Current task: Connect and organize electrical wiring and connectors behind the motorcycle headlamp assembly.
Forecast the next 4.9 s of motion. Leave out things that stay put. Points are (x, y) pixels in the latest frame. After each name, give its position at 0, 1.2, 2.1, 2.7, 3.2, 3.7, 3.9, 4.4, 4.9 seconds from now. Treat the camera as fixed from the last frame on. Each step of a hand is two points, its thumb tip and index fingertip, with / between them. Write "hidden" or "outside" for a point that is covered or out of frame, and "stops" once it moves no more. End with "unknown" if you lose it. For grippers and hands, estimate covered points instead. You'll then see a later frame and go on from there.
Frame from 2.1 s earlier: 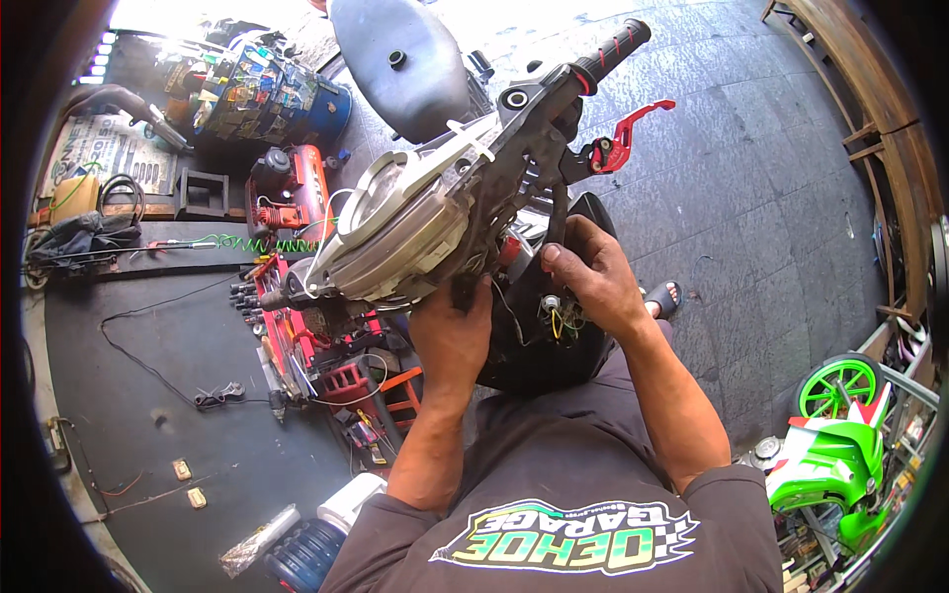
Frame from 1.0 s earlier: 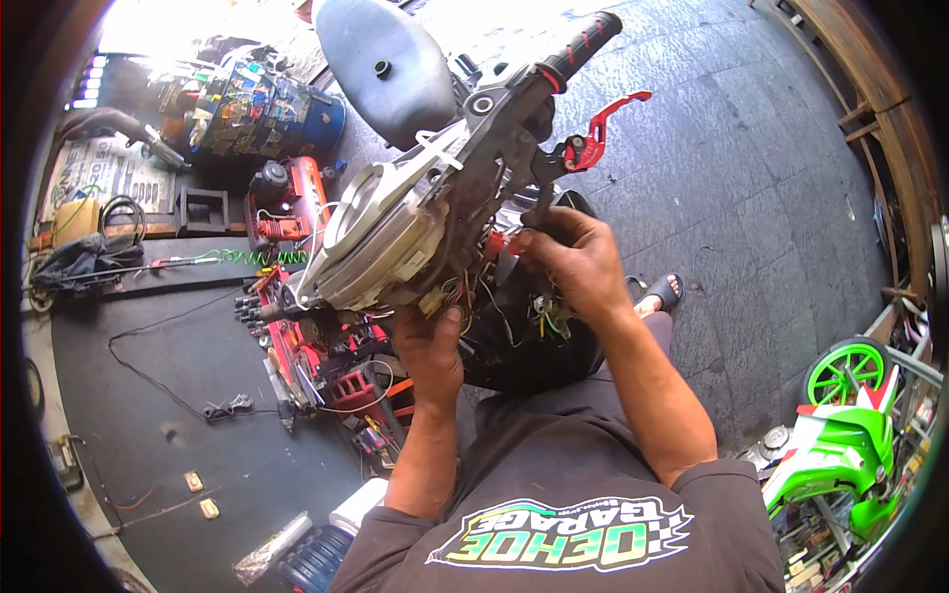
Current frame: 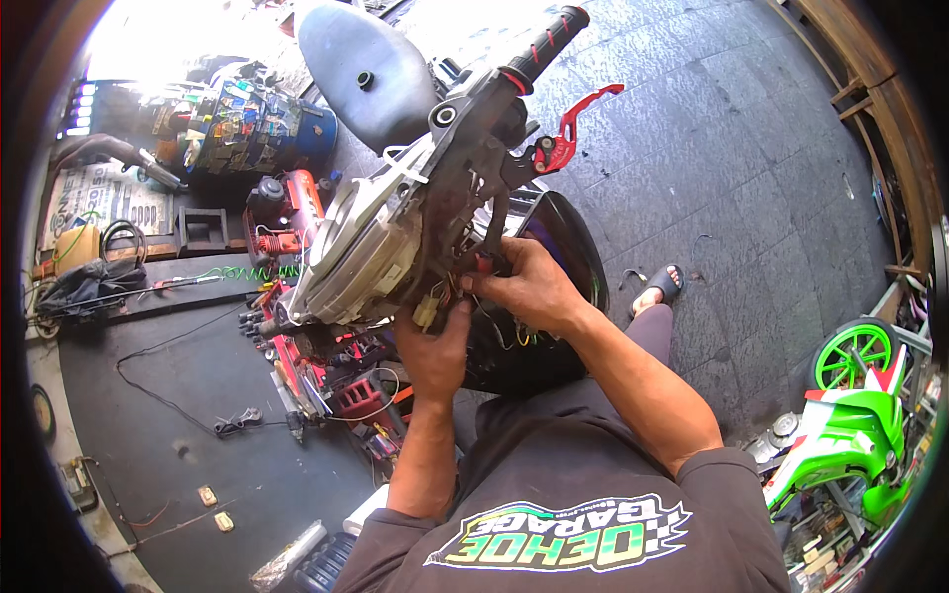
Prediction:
wiring harness with red connector: (483, 267) (522, 270) (545, 264) (553, 291) (549, 290) (564, 278) (551, 276) (533, 275) (535, 273)
loose yellow wire: (456, 318) (456, 318) (456, 318) (456, 318) (456, 318) (460, 311) (464, 308) (460, 308) (464, 299)
left hand: (453, 303)/(431, 281) (455, 305)/(446, 277) (446, 301)/(450, 289) (434, 310)/(437, 289) (451, 315)/(437, 279) (490, 328)/(510, 328) (497, 322)/(518, 322) (489, 312)/(511, 334) (486, 310)/(496, 336)
right hand: (467, 279)/(461, 268) (533, 258)/(520, 240) (554, 252)/(550, 245) (571, 333)/(540, 316) (567, 312)/(535, 295) (588, 310)/(591, 287) (529, 369)/(536, 333) (510, 352)/(521, 360) (513, 347)/(520, 362)

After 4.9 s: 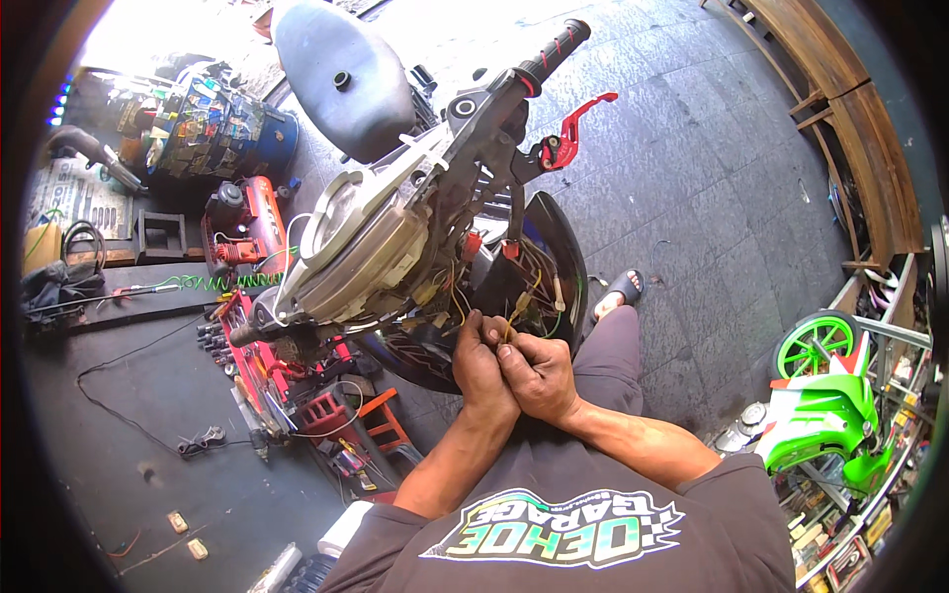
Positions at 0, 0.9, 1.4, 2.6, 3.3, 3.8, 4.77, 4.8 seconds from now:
wiring harness with red connector: (522, 273) (510, 269) (531, 274) (466, 252) (516, 241) (487, 261) (484, 250) (485, 249)
left hand: (471, 311)/(483, 337) (509, 355)/(518, 362) (479, 349)/(476, 337) (442, 304)/(426, 286) (450, 294)/(433, 277) (453, 306)/(434, 283) (450, 283)/(431, 266) (452, 284)/(435, 267)
right hand: (503, 345)/(508, 361) (539, 370)/(512, 335) (515, 360)/(526, 345) (460, 254)/(460, 251) (520, 248)/(521, 215) (490, 269)/(482, 246) (489, 240)/(482, 226) (490, 241)/(482, 228)

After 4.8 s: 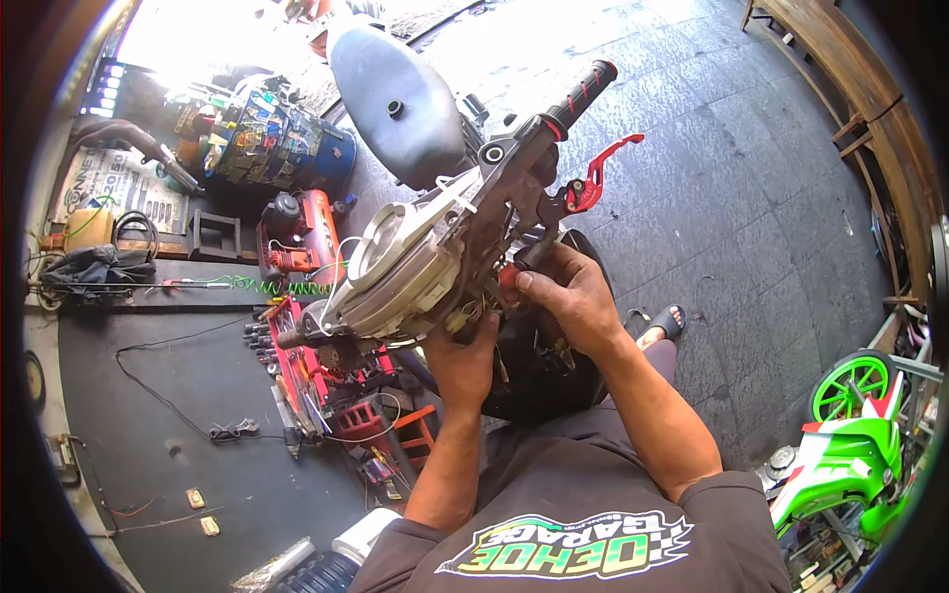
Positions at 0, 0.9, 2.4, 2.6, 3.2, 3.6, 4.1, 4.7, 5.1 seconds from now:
wiring harness with red connector: (516, 282) (532, 281) (541, 277) (543, 275) (543, 277) (521, 292) (513, 297) (510, 291) (505, 288)
left hand: (487, 312)/(472, 295) (515, 310)/(536, 297) (507, 283)/(535, 273) (513, 278)/(541, 273) (503, 288)/(526, 278) (487, 309)/(505, 283) (510, 363)/(487, 342) (476, 308)/(462, 283) (469, 318)/(458, 291)
right hand: (520, 275)/(515, 262) (536, 269)/(529, 262) (531, 260)/(537, 267) (532, 273)/(550, 276) (535, 265)/(540, 282) (524, 302)/(520, 290) (505, 309)/(509, 277) (515, 292)/(512, 274) (507, 293)/(507, 277)

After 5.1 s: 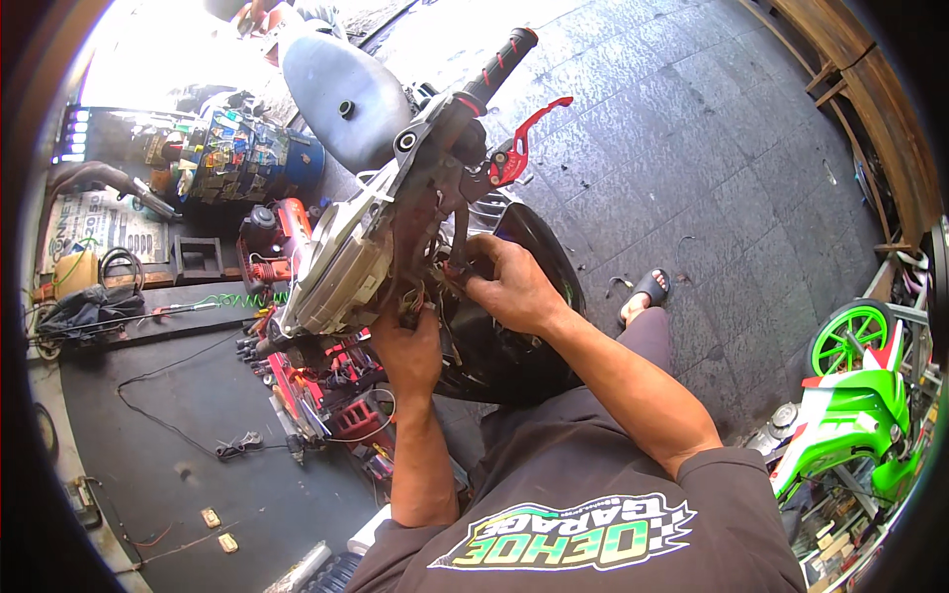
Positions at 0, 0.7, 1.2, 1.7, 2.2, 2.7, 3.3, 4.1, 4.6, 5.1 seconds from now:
wiring harness with red connector: (457, 271) (482, 272) (484, 268) (487, 266) (491, 262) (495, 257) (465, 262) (454, 269) (456, 246) (456, 250)
red plug connector: hidden (464, 268) (468, 267) (472, 267) (474, 265) (462, 295) (451, 265) (434, 241) (443, 237) hidden
loose yellow wire: hidden hidden hidden hidden hidden hidden (430, 304) (424, 302) (422, 286) (417, 302)
left hand: (426, 305)/(413, 280) (455, 280)/(467, 257) (457, 270)/(476, 255) (461, 270)/(477, 260) (459, 269)/(469, 277) (438, 295)/(459, 296) (439, 295)/(403, 273) (389, 292)/(403, 267) (438, 286)/(429, 261) (414, 313)/(409, 277)
right hand: (458, 276)/(459, 260) (468, 267)/(468, 262) (477, 259)/(476, 258) (476, 262)/(478, 266) (482, 245)/(485, 253) (486, 240)/(481, 241) (470, 247)/(462, 241) (456, 278)/(439, 230) (459, 251)/(453, 221) (443, 271)/(456, 223)

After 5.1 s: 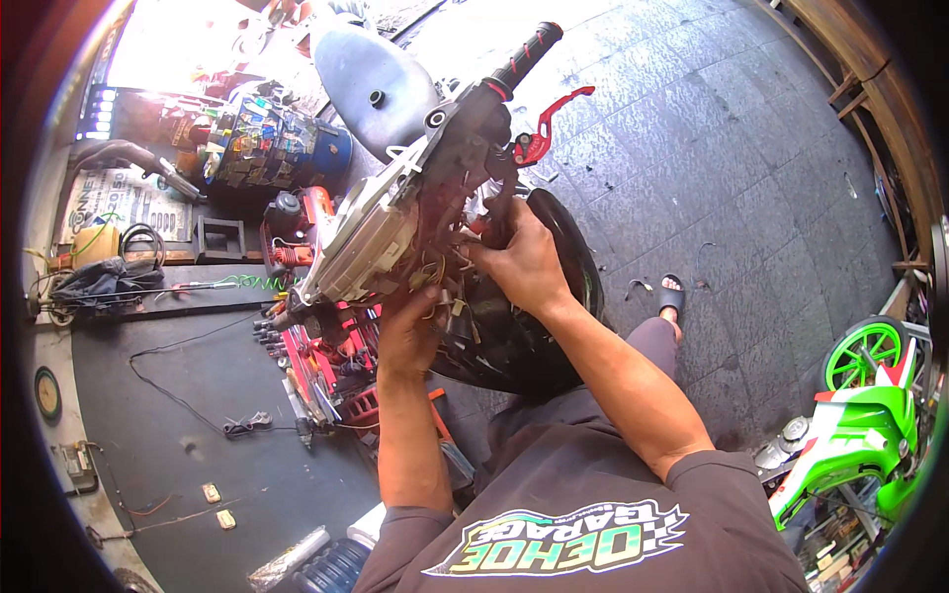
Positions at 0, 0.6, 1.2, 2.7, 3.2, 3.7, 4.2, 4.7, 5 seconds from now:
wiring harness with red connector: (477, 234) (478, 236) (491, 245) (489, 283) (469, 249) (469, 249) (467, 247) (469, 262) (483, 240)
loose yellow wire: (436, 282) (409, 303) (409, 335) (404, 341) (416, 315) (431, 283) (430, 293) (443, 307) (443, 307)
left hand: (432, 291)/(430, 258) (411, 313)/(411, 300) (407, 369)/(416, 370) (436, 332)/(407, 310) (455, 274)/(437, 253) (408, 300)/(410, 280) (426, 296)/(430, 285) (421, 301)/(431, 294) (421, 296)/(441, 294)
right hand: (464, 252)/(478, 206) (473, 240)/(476, 216) (487, 252)/(494, 251) (464, 272)/(449, 272) (426, 309)/(441, 287) (416, 322)/(429, 298) (447, 273)/(443, 282) (469, 268)/(480, 255) (493, 242)/(494, 216)

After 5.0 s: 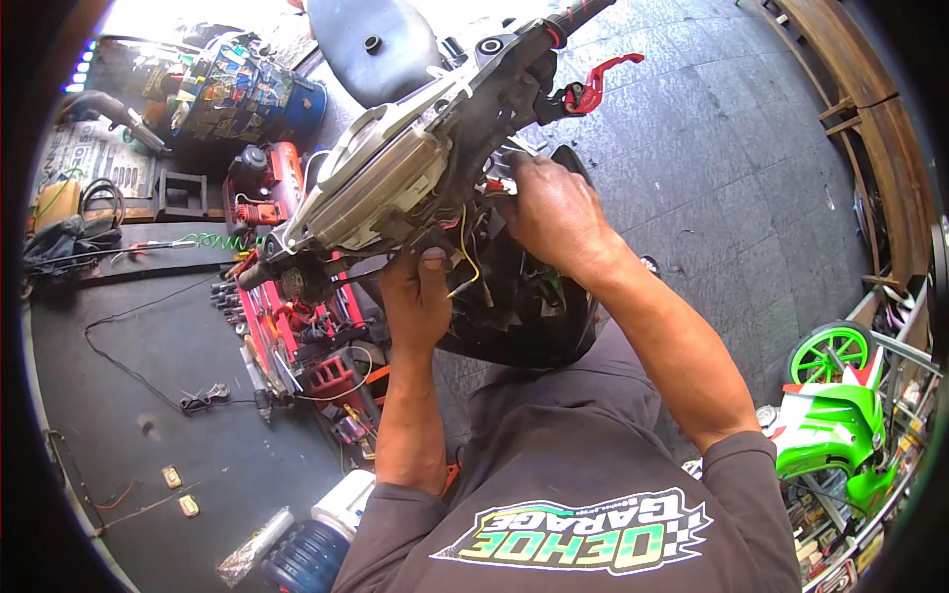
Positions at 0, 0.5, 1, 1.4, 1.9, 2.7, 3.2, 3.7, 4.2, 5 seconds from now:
wiring harness with red connector: (498, 193) (483, 223) (518, 202) (523, 206) (526, 209) (536, 197) stops
left hand: (430, 248)/(445, 249) (471, 253)/(459, 212) (485, 207)/(471, 186) (480, 193)/(478, 187) (492, 199)/(475, 180) (485, 220)/(467, 189) (487, 228)/(476, 203) (488, 226)/(481, 202) (488, 223)/(480, 196) (486, 226)/(470, 194)
right hand: (511, 196)/(513, 168) (476, 236)/(477, 219) (502, 197)/(501, 158) (515, 196)/(517, 159) (522, 194)/(503, 154) (510, 171)/(506, 177) (510, 173)/(506, 174) (502, 177)/(502, 189) (512, 178)/(508, 175) (506, 178)/(502, 174)

